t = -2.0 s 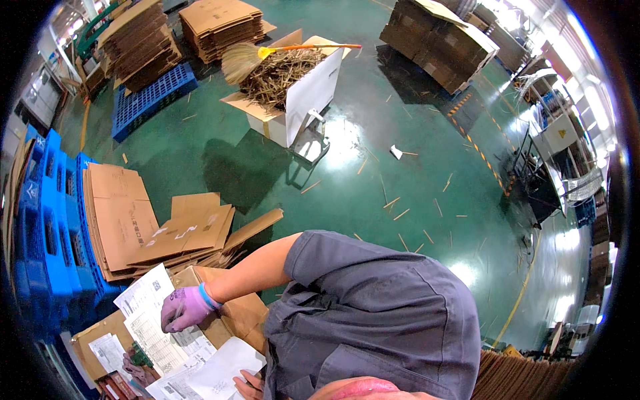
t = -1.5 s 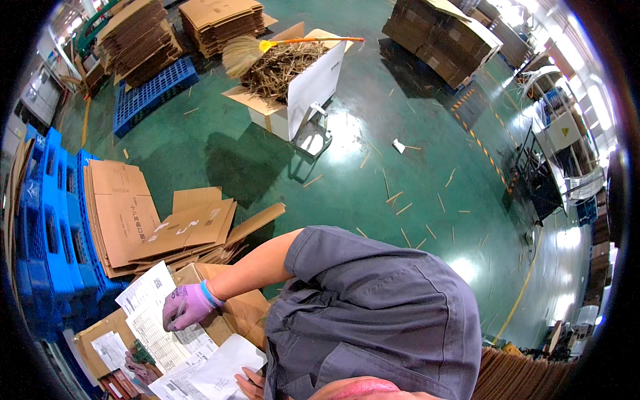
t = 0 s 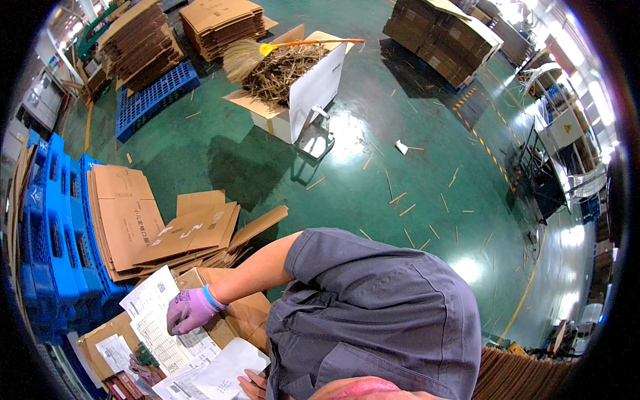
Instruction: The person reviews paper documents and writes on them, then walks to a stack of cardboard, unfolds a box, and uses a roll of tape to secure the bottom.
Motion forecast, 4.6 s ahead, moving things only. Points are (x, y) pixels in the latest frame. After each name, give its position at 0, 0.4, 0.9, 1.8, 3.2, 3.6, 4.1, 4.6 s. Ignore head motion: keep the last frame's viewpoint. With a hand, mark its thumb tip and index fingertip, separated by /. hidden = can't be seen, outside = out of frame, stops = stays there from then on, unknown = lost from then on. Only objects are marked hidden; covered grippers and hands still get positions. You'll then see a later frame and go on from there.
left hand: (255, 375)/(246, 373) (256, 375)/(247, 373) (257, 374)/(247, 372) (255, 372)/(246, 370) (258, 372)/(246, 370) (256, 372)/(245, 371) (261, 371)/(251, 370) (271, 370)/(252, 367)
right hand: (181, 334)/(177, 334) (182, 334)/(178, 333) (180, 335)/(180, 334) (180, 334)/(177, 334) (181, 334)/(179, 334) (181, 335)/(179, 334) (184, 335)/(180, 335) (191, 319)/(184, 320)

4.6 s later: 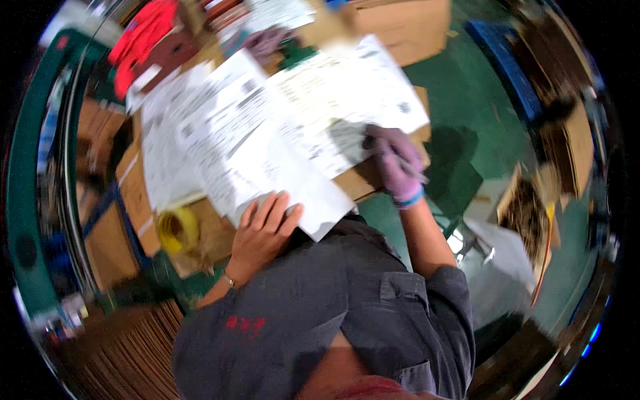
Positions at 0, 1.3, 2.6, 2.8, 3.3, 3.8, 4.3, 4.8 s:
gray pen: (402, 163) (320, 171) (329, 176) (329, 176) (335, 163) (334, 217) (360, 205) (362, 198)
small white paper sheet: (288, 180) (288, 180) (288, 180) (295, 192) (287, 193) (250, 172) stops
left hand: (286, 222)/(299, 206) (294, 228)/(303, 208) (294, 227)/(304, 209) (294, 230)/(307, 216) (297, 241)/(305, 229) (254, 224)/(259, 213) (264, 225)/(268, 212) (261, 223)/(265, 211)
right hand: (376, 145)/(370, 131) (297, 178)/(290, 169) (307, 178)/(302, 171) (307, 176)/(301, 170) (316, 166)/(309, 159) (300, 215)/(285, 204) (338, 205)/(328, 193) (345, 196)/(335, 184)

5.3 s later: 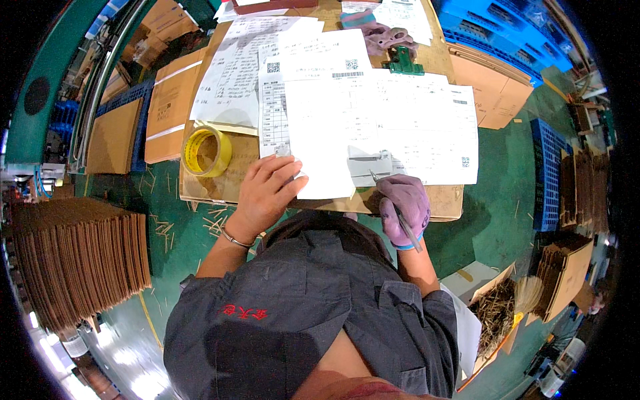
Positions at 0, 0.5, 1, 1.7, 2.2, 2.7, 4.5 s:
right hand: (379, 203)/(379, 186) (380, 202)/(379, 184) (379, 204)/(380, 183) (379, 203)/(380, 183) (378, 200)/(379, 183) (376, 201)/(378, 182) (356, 198)/(364, 184)

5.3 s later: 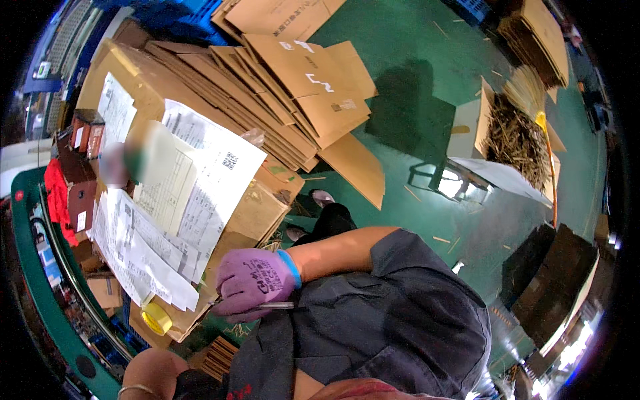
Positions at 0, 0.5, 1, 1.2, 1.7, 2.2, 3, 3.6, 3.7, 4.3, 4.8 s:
gray pen: (262, 305) (274, 291) (344, 291) (370, 271) (424, 186) (342, 211) (303, 236) (359, 238) (380, 229) hidden hidden
right hand: (233, 318)/(220, 310) (258, 304)/(240, 294) (325, 299)/(315, 289) (353, 279)/(346, 266) (425, 200)/(418, 190) (353, 229)/(340, 216) (314, 257)/(308, 237) (346, 246)/(336, 226) (369, 232)/(359, 212) (461, 139)/(453, 132) (435, 140)/(429, 135)

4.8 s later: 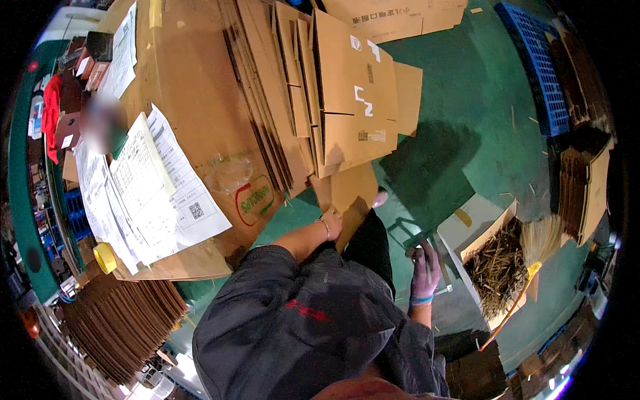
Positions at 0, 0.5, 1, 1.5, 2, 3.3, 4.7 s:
gray pen: hidden hidden hidden hidden hidden (509, 355) (470, 320)
flattened cardboard box with white label patches: (357, 95) (359, 81) (376, 88) (435, 116) (442, 125) (535, 319) (505, 293)
long narrow cardboard piece: (350, 200) (352, 184) stops
left hand: (333, 230)/(332, 227) (356, 133)/(346, 115) (372, 117)/(361, 114) (428, 120)/(415, 89) (396, 125)/(396, 117) (510, 277)/(515, 266) (496, 294)/(510, 282)
right hand: (421, 253)/(421, 241) (426, 215)/(425, 203) (414, 121)/(425, 98) (445, 107)/(453, 85) (470, 188)/(480, 153) (498, 357)/(511, 355) (466, 319)/(476, 316)

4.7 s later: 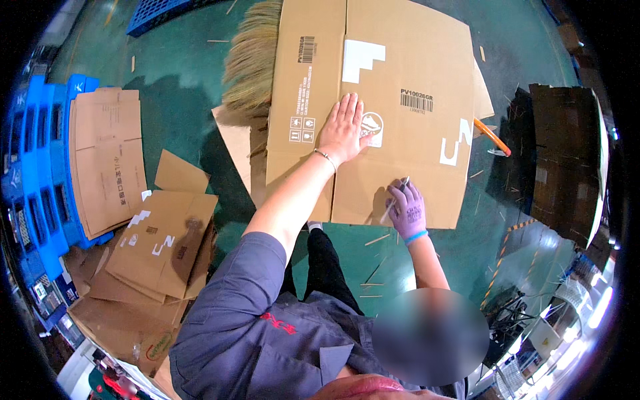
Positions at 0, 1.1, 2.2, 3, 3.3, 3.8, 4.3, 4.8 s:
gray pen: (394, 200) (350, 96) (353, 105) (313, 73) (380, 75) (260, 180) (164, 288) (139, 387)
flattened cardboard box with white label patches: (370, 115) (353, 113) (345, 96) (342, 87) (354, 101) (350, 125) (203, 219) hidden
left hand: (371, 131)/(358, 98) (333, 177)/(332, 146) (292, 127)/(273, 114) (289, 133)/(284, 123) (293, 132)/(289, 125) (277, 157)/(270, 150) (189, 298)/(186, 292) (141, 384)/(140, 385)
right hand: (390, 206)/(389, 189) (355, 105)/(343, 87) (359, 110)/(346, 88) (315, 76)/(313, 59) (373, 78)/(374, 57) (357, 77)/(355, 64) (181, 286)/(160, 281) (176, 317)/(159, 316)

